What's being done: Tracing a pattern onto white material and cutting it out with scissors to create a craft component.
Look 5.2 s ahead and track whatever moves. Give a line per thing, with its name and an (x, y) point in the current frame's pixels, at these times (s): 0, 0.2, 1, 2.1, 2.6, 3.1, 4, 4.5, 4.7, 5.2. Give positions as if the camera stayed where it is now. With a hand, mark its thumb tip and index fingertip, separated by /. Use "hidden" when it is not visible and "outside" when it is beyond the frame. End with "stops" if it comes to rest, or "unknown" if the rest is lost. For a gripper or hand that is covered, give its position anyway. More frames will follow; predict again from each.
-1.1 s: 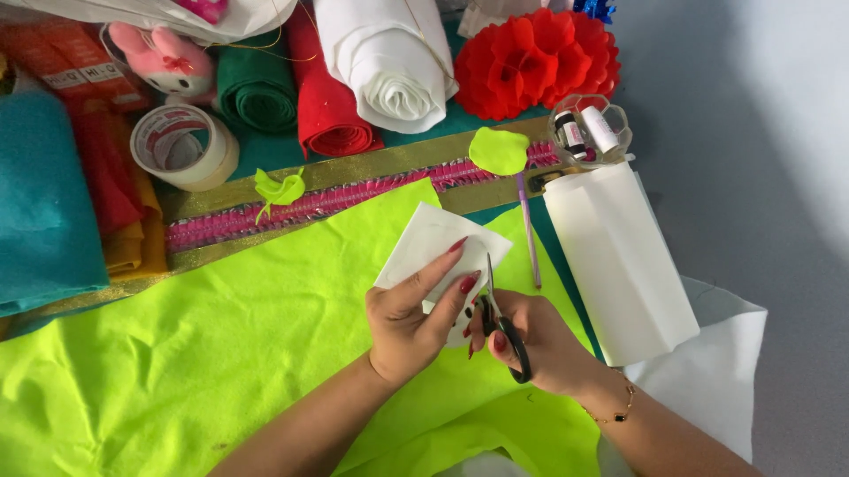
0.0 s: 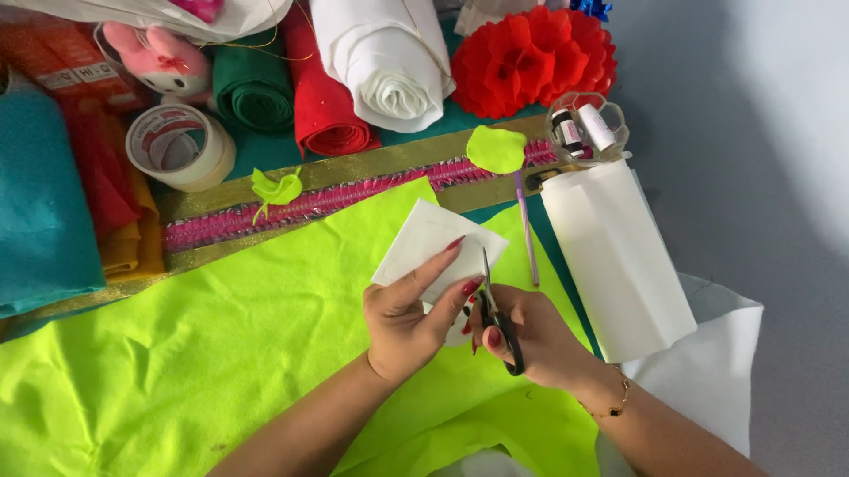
left hand: (469, 286)/(450, 252) (470, 287)/(451, 252) (452, 283)/(451, 258) (458, 285)/(448, 253) (456, 282)/(446, 250) (465, 284)/(454, 252) (465, 287)/(457, 256) (450, 275)/(452, 251) stops
right hand: (476, 327)/(473, 334) (474, 329)/(473, 333) (477, 325)/(469, 339) (477, 326)/(471, 336) (472, 330)/(473, 336) (478, 328)/(477, 337) (478, 324)/(485, 333) (472, 325)/(487, 335) stops

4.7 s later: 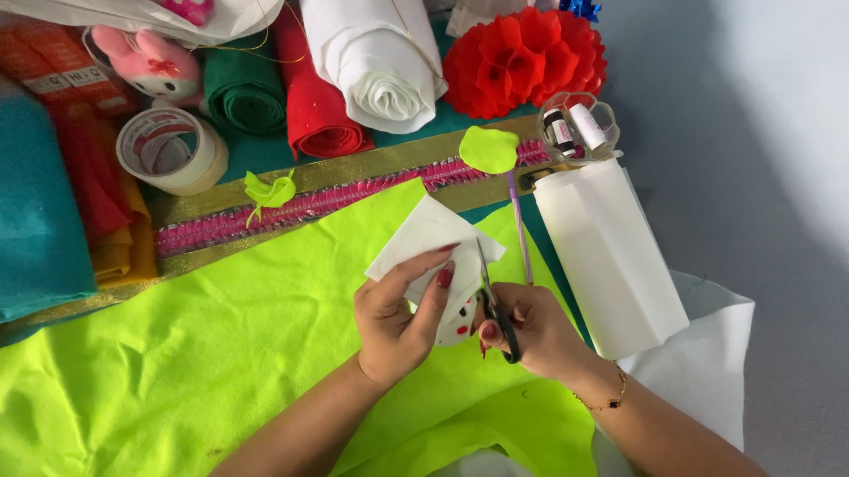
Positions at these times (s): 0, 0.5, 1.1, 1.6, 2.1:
left hand: (445, 275)/(448, 253) (445, 273)/(445, 252) (456, 275)/(438, 252) stops

